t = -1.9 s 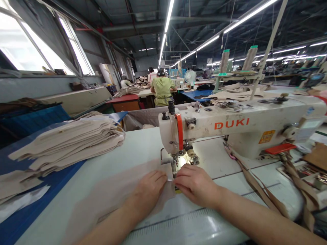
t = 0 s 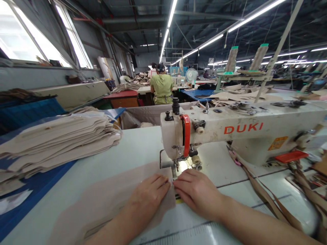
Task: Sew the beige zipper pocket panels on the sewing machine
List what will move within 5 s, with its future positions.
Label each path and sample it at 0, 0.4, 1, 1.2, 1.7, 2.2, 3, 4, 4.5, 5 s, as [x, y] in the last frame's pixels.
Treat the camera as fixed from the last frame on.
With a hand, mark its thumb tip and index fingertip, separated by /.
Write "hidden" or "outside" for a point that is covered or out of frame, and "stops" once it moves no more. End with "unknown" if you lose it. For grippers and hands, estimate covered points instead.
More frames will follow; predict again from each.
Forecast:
beige zipper pocket panel: [115, 206] [115, 203] [126, 189] [128, 185] [127, 184] [127, 181] [86, 239] [44, 128] stops
left hand: [161, 187]/[170, 188] [164, 193]/[172, 184] [172, 180]/[178, 173] [173, 179]/[178, 171] [173, 178]/[179, 172] [169, 175]/[174, 168] outside/[80, 244] outside outside unknown
right hand: [176, 192]/[174, 193] [176, 189]/[175, 189] [180, 177]/[181, 179] [180, 176]/[181, 179] [181, 177]/[182, 180] [181, 179]/[183, 183] [178, 193]/[176, 198] [181, 198]/[174, 199] stops

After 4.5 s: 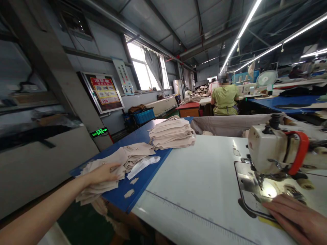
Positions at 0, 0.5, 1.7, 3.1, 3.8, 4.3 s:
beige zipper pocket panel: [101, 169] hidden [235, 197] [213, 191] stops
white label: hidden hidden hidden hidden [139, 164] [176, 166]
right hand: [272, 215]/[261, 209] [272, 215]/[262, 209] [272, 196]/[267, 200] [266, 214]/[256, 211] [266, 214]/[255, 212] [265, 210]/[259, 213]

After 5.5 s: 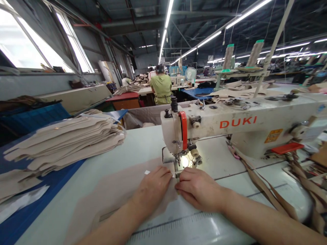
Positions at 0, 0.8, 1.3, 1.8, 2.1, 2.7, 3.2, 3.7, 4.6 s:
beige zipper pocket panel: [123, 203] [125, 195] [124, 197] [123, 195] [134, 185] [139, 174] [136, 179] [135, 179] [126, 186]
white label: [148, 173] [148, 176] [148, 177] [150, 176] [156, 170] [157, 165] [158, 165] [157, 165] [151, 171]
left hand: [168, 177]/[171, 183] [166, 178]/[174, 181] [166, 181]/[174, 182] [169, 187]/[175, 176] [174, 180]/[179, 170] [175, 173]/[180, 166] [176, 174]/[181, 167] [176, 174]/[180, 167] [170, 182]/[175, 172]
right hand: [179, 191]/[178, 193] [179, 191]/[178, 193] [179, 184]/[177, 184] [178, 181]/[179, 182] [181, 174]/[183, 177] [183, 170]/[183, 172] [185, 170]/[186, 175] [184, 172]/[185, 175] [182, 176]/[182, 179]

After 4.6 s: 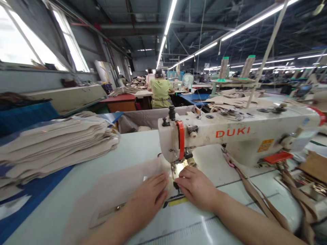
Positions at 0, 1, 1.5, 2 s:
beige zipper pocket panel: [120, 197] [5, 116] [67, 131] [69, 160]
white label: [146, 178] hidden hidden [102, 163]
left hand: [166, 191]/[172, 180] outside [59, 140]/[48, 129] [13, 200]/[25, 177]
right hand: [179, 184]/[178, 187] [177, 192]/[173, 199] [178, 192]/[174, 201] [172, 201]/[168, 207]

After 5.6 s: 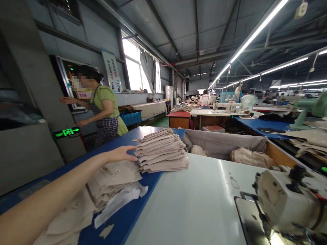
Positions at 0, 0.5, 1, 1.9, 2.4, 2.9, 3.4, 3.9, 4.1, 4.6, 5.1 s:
beige zipper pocket panel: [115, 174] [112, 173] [89, 137] outside outside [202, 243] outside outside stops

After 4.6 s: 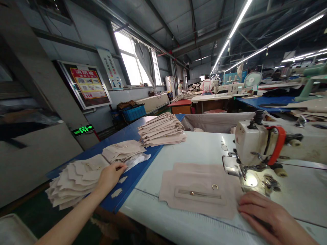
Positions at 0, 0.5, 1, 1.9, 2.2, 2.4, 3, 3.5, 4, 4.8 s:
beige zipper pocket panel: [199, 190] [199, 190] [199, 190] [192, 184] [193, 182] stops
white label: hidden [127, 165] [131, 163] [231, 184] [236, 187] [238, 183] [226, 178] [225, 178] [225, 178] [214, 174]
left hand: [125, 167]/[126, 170] [124, 167]/[124, 167] [129, 165]/[129, 168] [226, 182]/[227, 189] [230, 185]/[235, 191] [234, 180]/[236, 189] [233, 182]/[240, 190] [232, 183]/[240, 189] [231, 184]/[240, 189] [232, 191]/[239, 186]
right hand: [244, 215]/[233, 213] [244, 215]/[237, 217] [244, 215]/[238, 218] [248, 210]/[242, 211] [247, 211]/[242, 213] [247, 212]/[243, 214] [247, 211]/[245, 216] [248, 212]/[247, 218] [248, 211]/[248, 219] [249, 194]/[246, 193]

